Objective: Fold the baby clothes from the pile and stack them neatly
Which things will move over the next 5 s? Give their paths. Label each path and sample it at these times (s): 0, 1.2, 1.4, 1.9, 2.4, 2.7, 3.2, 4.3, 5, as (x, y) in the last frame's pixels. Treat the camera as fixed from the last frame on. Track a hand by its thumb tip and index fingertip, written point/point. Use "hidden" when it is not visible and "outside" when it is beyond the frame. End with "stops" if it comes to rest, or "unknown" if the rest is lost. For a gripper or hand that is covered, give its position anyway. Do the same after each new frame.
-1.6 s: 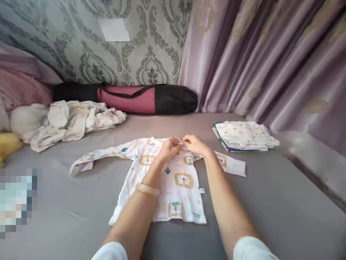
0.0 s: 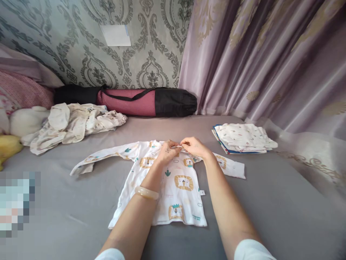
left hand: (181, 148)/(181, 150) (180, 147)/(181, 149) (179, 147)/(180, 147) (179, 148)/(181, 147) (179, 148)/(182, 147) (179, 148)/(181, 147) (179, 149)/(181, 149) (173, 151)/(178, 150) (171, 152)/(172, 150)
right hand: (183, 146)/(179, 146) (182, 148)/(179, 147) (183, 147)/(178, 148) (183, 149)/(180, 148) (183, 150)/(182, 144) (181, 149)/(181, 148) (185, 151)/(183, 153) (184, 150)/(184, 154) (178, 145)/(175, 146)

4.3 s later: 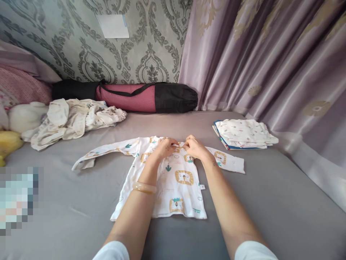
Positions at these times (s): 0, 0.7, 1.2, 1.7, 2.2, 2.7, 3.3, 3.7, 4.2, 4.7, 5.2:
left hand: (173, 147)/(178, 146) (172, 148)/(172, 145) (172, 147)/(174, 147) (174, 145)/(174, 146) (173, 144)/(173, 143) (173, 145)/(176, 147) (175, 145)/(178, 146) (173, 145)/(178, 146) (173, 145)/(173, 145) (173, 144)/(173, 143) (157, 132)/(159, 130)
right hand: (184, 146)/(185, 149) (179, 141)/(175, 142) (177, 144)/(175, 144) (178, 142)/(175, 143) (179, 142)/(175, 144) (178, 142)/(174, 143) (178, 142)/(175, 144) (179, 143)/(177, 141) (178, 142)/(176, 140) (177, 143)/(176, 144) (185, 137)/(182, 133)

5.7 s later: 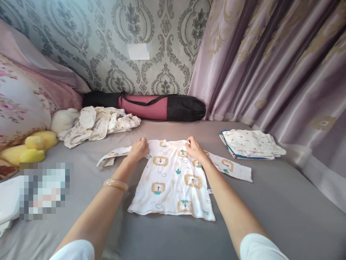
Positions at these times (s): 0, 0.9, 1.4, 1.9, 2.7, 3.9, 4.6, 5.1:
white lion-print baby shirt: (173, 176) (172, 173) (172, 174) (173, 174) (172, 174) (174, 177) (176, 180) (177, 182)
left hand: (147, 145)/(147, 144) (110, 153)/(98, 159) (99, 154)/(105, 148) (118, 161)/(117, 155) (148, 188)/(138, 196) (163, 169)/(163, 171) (191, 155)/(190, 148) (186, 155)/(188, 148)
right hand: (187, 144)/(186, 142) (244, 166)/(242, 165) (245, 165)/(247, 164) (248, 147)/(251, 141) (205, 192)/(213, 202) (205, 162)/(206, 170) (196, 144)/(193, 144) (190, 150)/(185, 147)

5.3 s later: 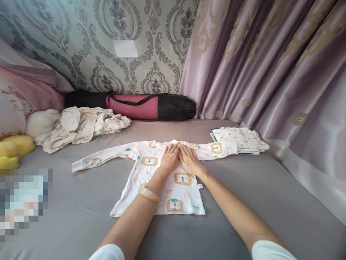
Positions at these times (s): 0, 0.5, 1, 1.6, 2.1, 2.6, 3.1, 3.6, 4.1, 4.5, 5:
white lion-print baby shirt: (169, 182) (168, 180) (169, 180) (170, 180) (174, 183) (169, 179) (165, 179) (156, 176) stops
left hand: (177, 154)/(179, 147) (184, 157)/(183, 149) (190, 154)/(189, 147) (190, 155)/(189, 148) (204, 137)/(203, 147) (186, 128)/(183, 128) (172, 123)/(170, 123) (143, 133)/(142, 134) (139, 150)/(137, 147) (146, 164)/(148, 158) (137, 154)/(133, 153)
right hand: (179, 155)/(179, 147) (215, 144)/(212, 140) unknown

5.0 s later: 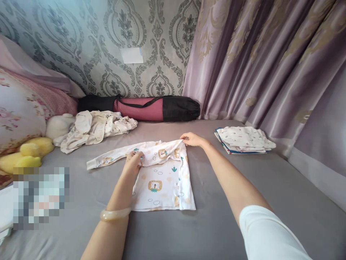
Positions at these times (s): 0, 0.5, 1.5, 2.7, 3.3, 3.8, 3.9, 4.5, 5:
left hand: (145, 153)/(141, 152) (142, 149)/(139, 149) (141, 149)/(138, 150) (180, 186)/(185, 183) (182, 194)/(189, 194) (179, 197)/(188, 195) (179, 196)/(188, 196) (180, 201)/(190, 200) (194, 208)/(192, 186)
right hand: (183, 142)/(179, 141) (183, 144)/(181, 140) (172, 154)/(175, 145) (184, 154)/(178, 149) (180, 147)/(180, 142) (182, 147)/(180, 141) (183, 147)/(180, 142) (183, 148)/(181, 141) (175, 150)/(175, 142)

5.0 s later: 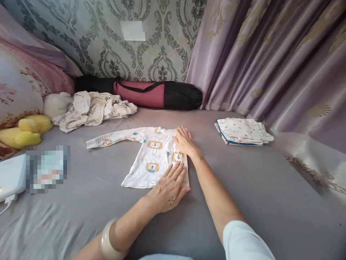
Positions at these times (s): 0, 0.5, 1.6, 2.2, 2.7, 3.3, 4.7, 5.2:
left hand: (188, 188)/(188, 170) (191, 201)/(191, 176) (133, 154)/(134, 155) (136, 157)/(138, 160) unknown
right hand: (174, 136)/(174, 129) (172, 140)/(176, 132) (164, 145)/(168, 136) (164, 146)/(168, 137) (147, 141)/(147, 137) (119, 144)/(117, 143) (157, 121)/(157, 117) (175, 116)/(176, 108)

